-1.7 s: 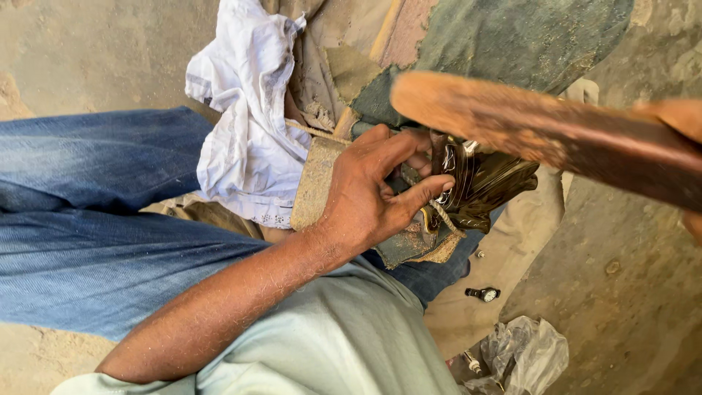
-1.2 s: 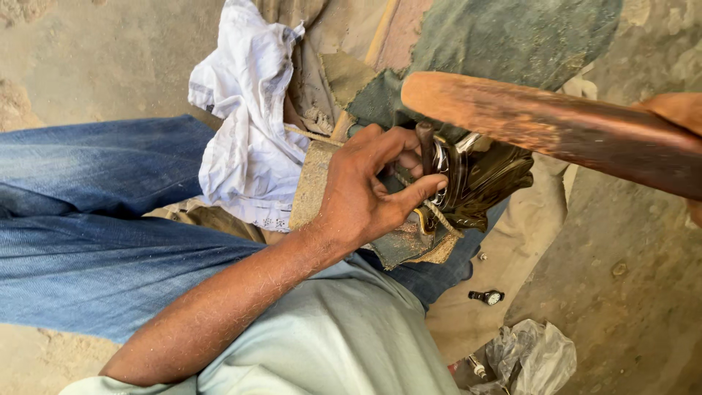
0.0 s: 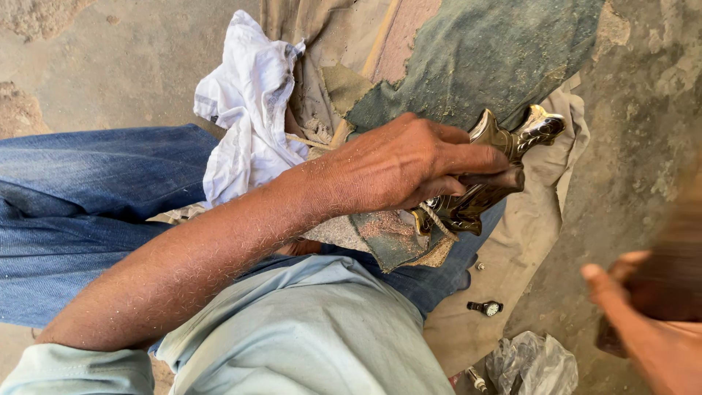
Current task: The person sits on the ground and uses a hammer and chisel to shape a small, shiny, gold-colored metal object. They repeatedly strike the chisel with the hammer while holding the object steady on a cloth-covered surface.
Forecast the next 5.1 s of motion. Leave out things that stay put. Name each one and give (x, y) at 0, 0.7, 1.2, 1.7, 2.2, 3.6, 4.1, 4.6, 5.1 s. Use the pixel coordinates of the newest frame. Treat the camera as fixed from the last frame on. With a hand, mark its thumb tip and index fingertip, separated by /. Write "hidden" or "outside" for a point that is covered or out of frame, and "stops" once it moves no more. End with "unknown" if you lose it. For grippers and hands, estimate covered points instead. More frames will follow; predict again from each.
wooden mallet stick: (664, 269) (664, 205) (581, 253) (508, 269) (436, 300) stops
small steel chisel: (491, 179) (489, 167) (496, 200) (341, 100) hidden hidden hidden (369, 216) hidden
shiny gold metal ornament: (488, 165) (488, 165) (488, 165) (488, 165) (488, 165) (502, 170) (517, 182) (485, 191) (487, 198)
white cloth: (250, 110) (250, 110) (250, 110) (250, 110) (250, 110) (261, 120) (296, 141) stops
left hand: (469, 197)/(510, 163) (465, 194)/(496, 145) (471, 209)/(518, 183) (392, 115)/(385, 57) (280, 210)/(274, 199) (305, 89)/(311, 63) (340, 95)/(335, 88) (374, 224)/(381, 205) (361, 221)/(391, 202)
right hand: (605, 277)/(625, 274) (593, 282)/(621, 308) (583, 295)/(598, 298) (470, 274)/(482, 259) (477, 248)/(499, 225) (494, 188)/(509, 164) (496, 188)/(516, 157) (476, 175)/(488, 140) (480, 226)/(516, 194)

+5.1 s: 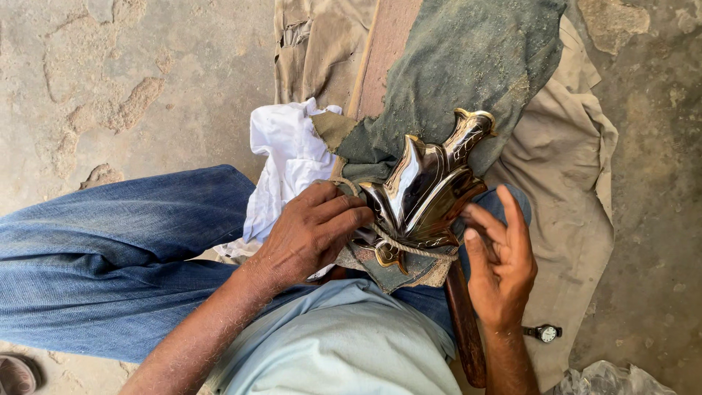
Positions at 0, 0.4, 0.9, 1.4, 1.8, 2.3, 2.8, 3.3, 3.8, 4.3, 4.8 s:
wooden mallet stick: (464, 320) (464, 320) (464, 320) (464, 320) (464, 320) hidden hidden hidden hidden (454, 268) (633, 203)
small steel chisel: hidden hidden hidden hidden hidden (397, 158) (371, 166) (345, 174) (360, 136) (375, 101) (427, 36)
shiny gold metal ornament: (424, 192) (428, 192) (420, 191) (415, 192) (427, 189) (428, 183) (391, 156) (387, 158) (411, 176) (395, 193) (395, 193)
thin beige rope: (400, 246) (415, 203) (397, 184) stops
left hand: (350, 237)/(368, 215) (381, 194)/(396, 173) (374, 225)/(378, 187) (372, 230)/(369, 207) (392, 243)/(388, 197) (413, 261)/(427, 139) (370, 201)/(409, 127) (411, 185)/(389, 110) (417, 209)/(421, 114) (363, 122)/(386, 89) (429, 79)/(428, 39)
right hand: (472, 234)/(501, 198) (439, 256)/(474, 233) (481, 274)/(487, 251) (489, 288)/(493, 268) (473, 287)/(481, 268) (413, 265)/(433, 233) (372, 273)/(363, 235) (383, 290)/(404, 224) (432, 292)/(459, 259) (435, 297)/(463, 250) (560, 246)/(588, 195)

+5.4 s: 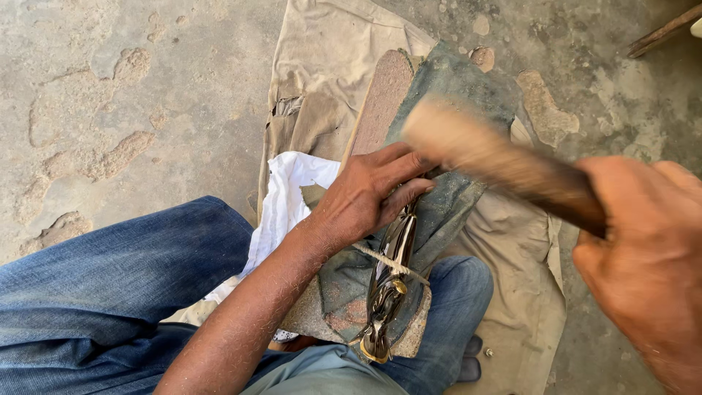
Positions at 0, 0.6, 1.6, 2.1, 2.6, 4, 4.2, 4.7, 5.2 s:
wooden mallet stick: (516, 170) (661, 142) (545, 190) (566, 134) (644, 121) (506, 237) (470, 250) (480, 268) (644, 281)
small steel chisel: (430, 172) (434, 166) (437, 176) (432, 173) (431, 173) (418, 159) (417, 162) (416, 163) (454, 164)
shiny gold metal ornament: (393, 269) (393, 269) (393, 269) (393, 269) (393, 269) (393, 269) (393, 269) (413, 271) (416, 278)
left hand: (432, 188)/(441, 159) (427, 189)/(438, 151) (429, 196)/(443, 163) (431, 197)/(435, 156) (430, 199)/(437, 156) (418, 178)/(420, 148) (423, 172)/(424, 147) (428, 174)/(427, 150) (445, 189)/(460, 146)
right hand: (577, 211)/(590, 165) (587, 222)/(608, 182) (599, 233)/(602, 189) (604, 217)/(611, 167) (587, 203)/(601, 154) (447, 316)/(465, 292) (388, 313)/(416, 278) (396, 314)/(417, 311) (552, 302)/(597, 268)

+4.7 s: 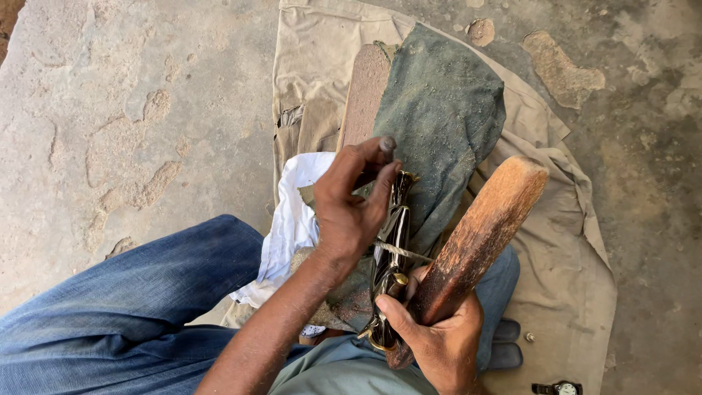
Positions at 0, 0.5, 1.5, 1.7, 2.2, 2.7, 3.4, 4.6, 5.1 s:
wooden mallet stick: (472, 252) (625, 247) (614, 148) (657, 226) (643, 208) (592, 80) (504, 153) (697, 108) (577, 196)
small steel chisel: (381, 155) (416, 151) (420, 157) (424, 166) (394, 152) (400, 153) (405, 161) (411, 175) (415, 185)
left hand: (396, 164)/(388, 141) (412, 175)/(417, 133) (417, 178)/(426, 144) (415, 183)/(429, 151) (401, 182)/(394, 142) (404, 182)/(397, 144) (407, 190)/(406, 150) (414, 205)/(407, 161) (417, 210)/(413, 176)
right hand: (384, 302)/(405, 298) (527, 279)/(571, 239) (582, 230)/(605, 196) (590, 222)/(617, 194) (597, 216)/(645, 161) (584, 145)/(593, 104) (576, 181)/(545, 138) (628, 225)/(652, 197) (612, 240)/(626, 183)

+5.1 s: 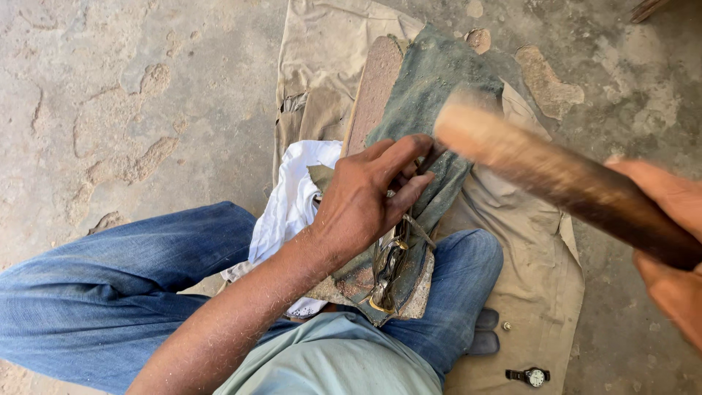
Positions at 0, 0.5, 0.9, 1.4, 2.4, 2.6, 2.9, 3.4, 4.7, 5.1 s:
wooden mallet stick: (570, 181) (658, 115) (684, 174) (584, 156) (664, 88) (569, 134) (581, 164) (693, 201) (367, 279) (403, 290)
small steel chisel: (430, 157) (433, 160) (427, 157) (427, 167) (425, 160) (423, 158) (429, 163) (423, 160) (415, 142) (362, 186)
thin beige rope: (410, 221) (410, 221) (410, 221) (410, 221) (410, 221) (410, 221) (410, 221) (410, 221) (426, 172) (394, 177)
left hand: (431, 182)/(430, 148) (431, 183)/(437, 141) (427, 184)/(428, 144) (425, 190)/(428, 154) (424, 190)/(419, 151) (423, 188)/(422, 144) (423, 191)/(426, 148) (418, 194)/(418, 146) (428, 156)/(418, 139) (358, 198)/(365, 181)
right hand: (600, 221)/(614, 169) (631, 219)/(642, 184) (626, 215)/(637, 204) (628, 220)/(649, 189) (639, 161)/(651, 150) (633, 191)/(641, 156) (627, 199)/(640, 164) (642, 179)/(641, 153) (398, 310)/(414, 284) (396, 308)/(428, 287)

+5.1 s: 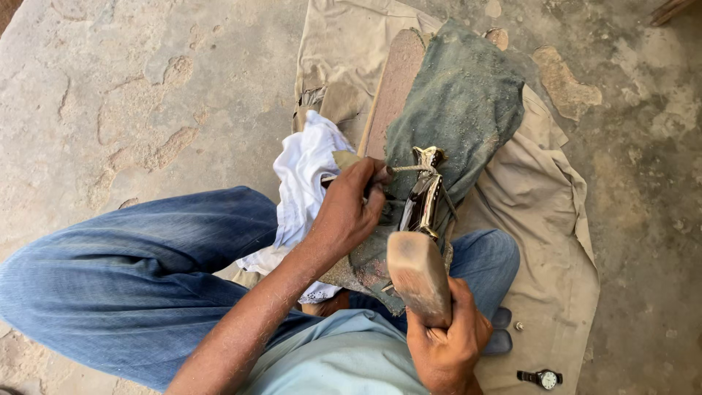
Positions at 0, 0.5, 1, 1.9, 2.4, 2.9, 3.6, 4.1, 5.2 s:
wooden mallet stick: (419, 276) (533, 269) (683, 251) (577, 260) outside (662, 213) (674, 217) (645, 207) (592, 185)
small steel chisel: (380, 177) (381, 183) (428, 209) (428, 234) (438, 231) (441, 225) (412, 189) (438, 208) (437, 191)
thin beige rope: (411, 168) (376, 174) stops
left hand: (375, 189)/(382, 172) (398, 210)/(403, 186) (426, 235)/(437, 194) (421, 239)/(429, 219) (428, 240)/(445, 214) (433, 239)/(440, 212) (421, 220)/(420, 180) (427, 232)/(440, 195) (424, 228)/(427, 191)
right hand: (411, 295)/(444, 273) (451, 321)/(476, 291) (587, 296)/(618, 266) (668, 309)/(666, 262) (665, 286)/(698, 249) (670, 286)/(674, 233) (574, 274)/(601, 242) (649, 269)/(688, 236) (666, 257)/(661, 209)

